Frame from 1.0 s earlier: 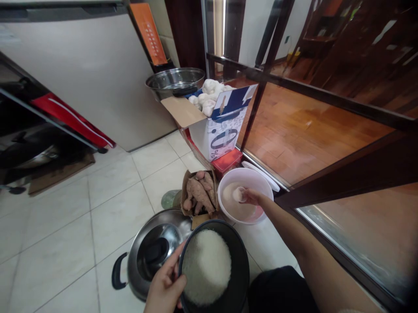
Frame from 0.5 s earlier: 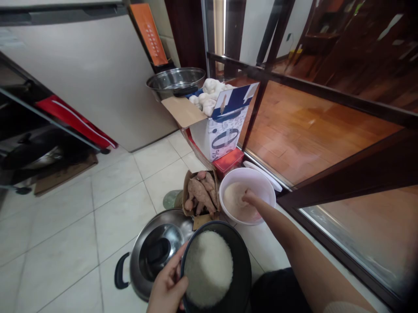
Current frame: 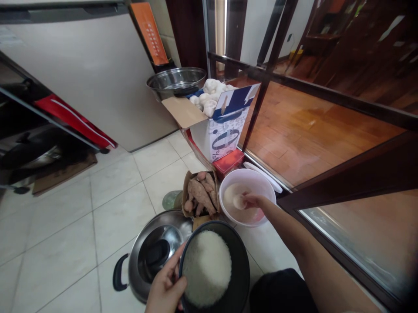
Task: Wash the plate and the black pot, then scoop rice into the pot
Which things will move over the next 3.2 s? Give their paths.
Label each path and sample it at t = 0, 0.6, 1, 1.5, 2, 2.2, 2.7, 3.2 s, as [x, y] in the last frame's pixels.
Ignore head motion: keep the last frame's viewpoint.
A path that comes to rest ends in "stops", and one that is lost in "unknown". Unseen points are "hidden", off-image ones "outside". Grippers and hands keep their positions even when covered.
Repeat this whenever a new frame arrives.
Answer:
translucent plastic measuring cup: hidden [241, 193] [232, 221] [243, 193] [233, 202] [234, 200] [235, 201] hidden

